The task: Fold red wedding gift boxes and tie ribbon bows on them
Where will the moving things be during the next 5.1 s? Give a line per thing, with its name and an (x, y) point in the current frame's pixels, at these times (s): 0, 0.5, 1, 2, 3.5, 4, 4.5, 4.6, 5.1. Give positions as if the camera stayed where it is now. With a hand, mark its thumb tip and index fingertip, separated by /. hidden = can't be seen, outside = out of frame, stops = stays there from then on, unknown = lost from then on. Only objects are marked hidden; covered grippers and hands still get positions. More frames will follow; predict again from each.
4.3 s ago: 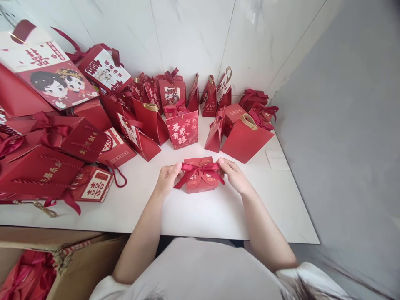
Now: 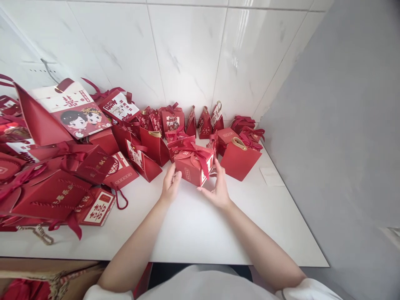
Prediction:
red gift box with ribbon bow and white double-happiness panel: (194, 164) (192, 171) (197, 169) (200, 174) (198, 167) (198, 169) (188, 170) (189, 168) (200, 168)
left hand: (180, 172)/(180, 161) (179, 171)/(189, 164) (184, 176)/(186, 160) (189, 183)/(189, 164) (184, 175)/(185, 161) (186, 176)/(186, 161) (176, 167)/(198, 170) (178, 168)/(200, 174) (185, 172)/(206, 177)
right hand: (196, 188)/(216, 160) (206, 182)/(207, 162) unknown

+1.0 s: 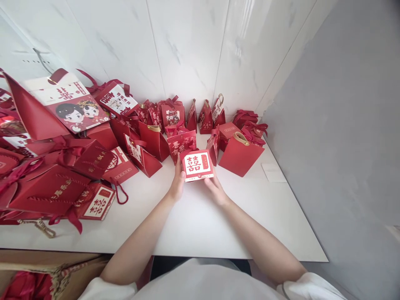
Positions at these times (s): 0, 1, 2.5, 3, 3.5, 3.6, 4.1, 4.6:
red gift box with ribbon bow and white double-happiness panel: (198, 165) (201, 170) (198, 163) (198, 164) (188, 166) (188, 163) (200, 164) (199, 163)
left hand: (183, 171)/(186, 155) (189, 179)/(189, 159) (184, 171)/(185, 157) (185, 171)/(186, 157) (176, 163)/(198, 165) (178, 164)/(201, 169) (184, 168)/(206, 172) (185, 168)/(207, 173)

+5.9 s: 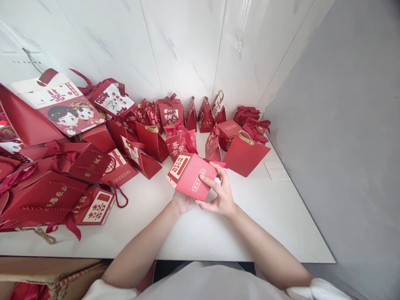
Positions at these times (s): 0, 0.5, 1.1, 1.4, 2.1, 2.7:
red gift box with ribbon bow and white double-happiness panel: (192, 176) (181, 172) (199, 181) (197, 191) (192, 176) (194, 165)
left hand: (192, 172)/(202, 169) (172, 171)/(197, 168) (197, 194)/(191, 161) (190, 202)/(193, 168) (189, 203)/(192, 171) (189, 180)/(187, 162)
right hand: (196, 200)/(200, 176) (202, 199)/(202, 172) (214, 165)/(202, 167) (210, 168)/(196, 175) (204, 184)/(201, 172) (218, 167)/(208, 157)

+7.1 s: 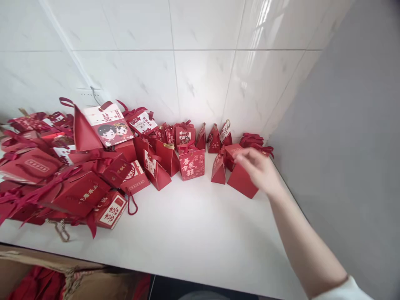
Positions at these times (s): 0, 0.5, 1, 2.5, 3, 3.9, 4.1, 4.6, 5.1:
red gift box with crimson satin bow: (257, 151) (262, 155) hidden (212, 206) (209, 200) (213, 195) (211, 197) (210, 197) (214, 198)
right hand: (236, 159)/(234, 158) (262, 169)/(258, 151) unknown

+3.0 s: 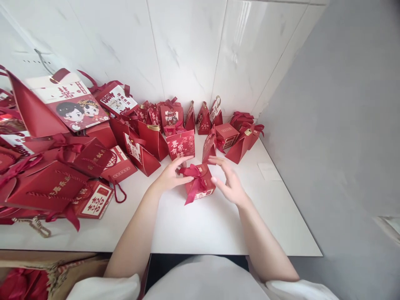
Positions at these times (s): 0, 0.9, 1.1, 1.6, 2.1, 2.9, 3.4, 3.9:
left hand: (193, 177)/(193, 158) (194, 172)/(193, 173) (195, 174)/(192, 175) (193, 169)/(194, 169) (198, 174)/(195, 176) (196, 177)/(196, 175) (193, 177)/(190, 180) (196, 178)/(185, 185)
right hand: (209, 177)/(208, 160) (214, 167)/(210, 167) (212, 169)/(208, 166) (210, 174)/(211, 174) (215, 174)/(214, 174) (213, 174)/(216, 180) (217, 167)/(214, 176) (212, 171)/(209, 179)

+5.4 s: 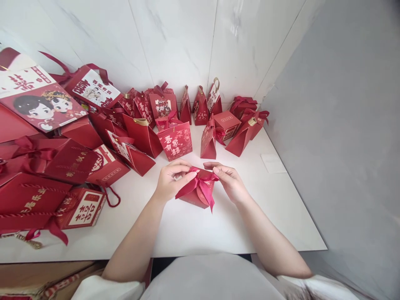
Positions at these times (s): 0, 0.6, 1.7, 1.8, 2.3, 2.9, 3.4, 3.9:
left hand: (197, 174)/(197, 174) (193, 166)/(194, 167) (195, 169)/(188, 173) (194, 168)/(187, 172) (192, 170)/(184, 172) (192, 172)/(189, 171) (198, 178)/(194, 180) (200, 178)/(197, 180)
right hand: (214, 168)/(210, 178) (215, 167)/(211, 177) (215, 167)/(212, 178) (215, 167)/(212, 178) (215, 167)/(213, 178) (212, 171)/(214, 184) (210, 173)/(211, 189) (207, 177)/(209, 192)

